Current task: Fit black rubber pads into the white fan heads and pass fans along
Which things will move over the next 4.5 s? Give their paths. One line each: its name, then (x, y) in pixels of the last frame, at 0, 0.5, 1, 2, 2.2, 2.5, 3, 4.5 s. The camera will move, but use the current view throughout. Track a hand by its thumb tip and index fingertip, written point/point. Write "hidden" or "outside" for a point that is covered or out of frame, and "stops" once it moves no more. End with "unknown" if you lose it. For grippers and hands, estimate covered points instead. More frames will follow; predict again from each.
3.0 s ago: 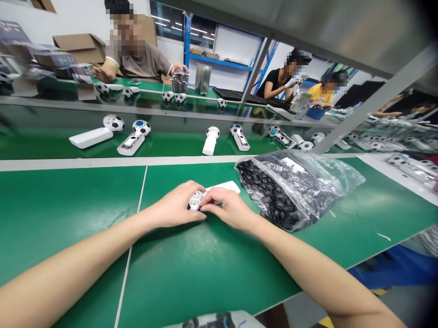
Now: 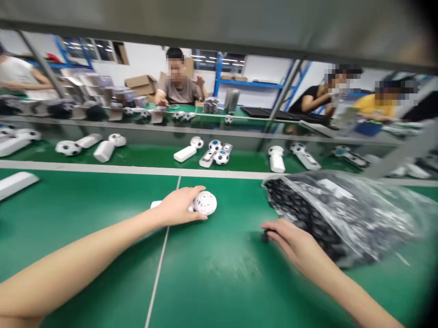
white soccer-ball handheld fan: (194, 204) (236, 215) (238, 216) (233, 216) (233, 216) (234, 215) (234, 213) (242, 212)
black rubber pad: (266, 236) (241, 228) (237, 228) (229, 227) (228, 228) (228, 226) (229, 225) hidden
left hand: (206, 218)/(205, 192) (240, 232)/(241, 203) (237, 230)/(241, 204) (222, 218)/(241, 207) (221, 218)/(243, 208) (228, 230)/(242, 207) (249, 234)/(244, 213) (241, 242)/(248, 220)
right hand: (270, 231)/(262, 231) (243, 227)/(244, 229) (240, 230)/(243, 207) (264, 240)/(261, 237) (270, 242)/(265, 242) (257, 233)/(252, 235) (245, 229)/(243, 210) (258, 235)/(253, 234)

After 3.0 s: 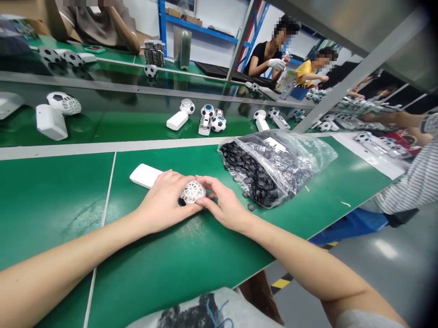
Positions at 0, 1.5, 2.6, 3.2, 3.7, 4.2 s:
white soccer-ball handheld fan: (181, 189) (189, 185) (191, 185) (185, 180) stops
left hand: (202, 204)/(197, 184) (195, 214)/(202, 189) (188, 210)/(200, 192) (177, 204)/(189, 185) (170, 202)/(186, 183) (175, 202)/(186, 184)
right hand: (198, 200)/(196, 181) (210, 203)/(205, 203) (233, 165)/(230, 163) (235, 171)/(228, 172) (198, 192)/(195, 193) (191, 199)/(188, 199)

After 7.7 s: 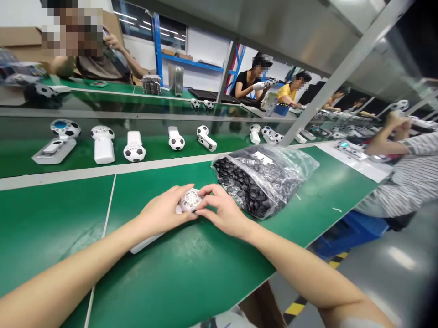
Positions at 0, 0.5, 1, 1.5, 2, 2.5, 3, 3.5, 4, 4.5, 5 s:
white soccer-ball handheld fan: (179, 210) (181, 212) (172, 204) (173, 201) (175, 201) (173, 201) (170, 199) (176, 200) (180, 194) stops
black rubber pad: (195, 210) (197, 209) (181, 212) (178, 211) (177, 213) (178, 213) (175, 214) hidden hidden hidden hidden
black rubber pad: hidden hidden hidden hidden hidden hidden hidden (216, 187) (208, 205) (187, 215) (185, 214)
left hand: (197, 214)/(194, 186) (196, 212)/(196, 189) (171, 206)/(191, 189) (193, 218)/(191, 191) (197, 217)/(192, 193) (196, 211)/(192, 195) (192, 215)/(191, 195) (188, 222)/(194, 198) (174, 225)/(193, 201) (189, 223)/(193, 201) (184, 217)/(191, 201)
right hand: (199, 211)/(200, 213) (201, 202)/(203, 192) (208, 200)/(207, 198) (196, 210)/(197, 210) (193, 210)/(200, 208) (191, 207)/(199, 206) (220, 180)/(220, 178) (221, 190)/(213, 188) (210, 205)/(204, 207) (191, 215)/(191, 215) (198, 200)/(203, 200)

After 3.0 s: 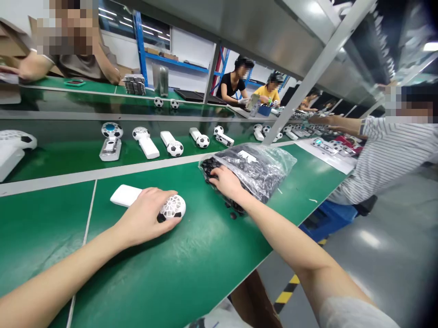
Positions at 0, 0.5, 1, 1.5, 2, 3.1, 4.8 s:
white soccer-ball handheld fan: (157, 203) (165, 204) (170, 198) (169, 197) (170, 197) (175, 197) (88, 156)
black rubber pad: hidden (203, 188) (195, 206) (173, 218) (172, 217) (145, 214) hidden
left hand: (179, 218)/(178, 197) (175, 225)/(181, 200) (161, 229)/(180, 203) (176, 226)/(180, 203) (171, 220)/(178, 203) (147, 220)/(166, 195) (64, 159)/(57, 153)
right hand: (208, 181)/(207, 179) (208, 191)/(201, 189) (197, 206)/(191, 208) (177, 217)/(178, 217) (185, 202)/(190, 201) (182, 205)/(173, 208) unknown

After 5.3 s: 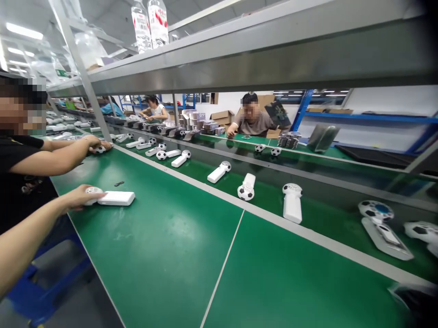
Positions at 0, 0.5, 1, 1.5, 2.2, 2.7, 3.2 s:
white soccer-ball handheld fan: (157, 214) (222, 237) (316, 290) (312, 308) (312, 308) (315, 318) (309, 286)
black rubber pad: hidden hidden outside outside outside outside (320, 313)

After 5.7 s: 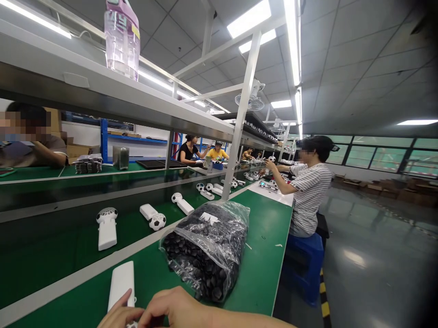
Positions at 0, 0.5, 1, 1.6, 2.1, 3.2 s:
white soccer-ball handheld fan: (123, 296) (122, 308) (121, 321) (119, 305) (127, 318) outside

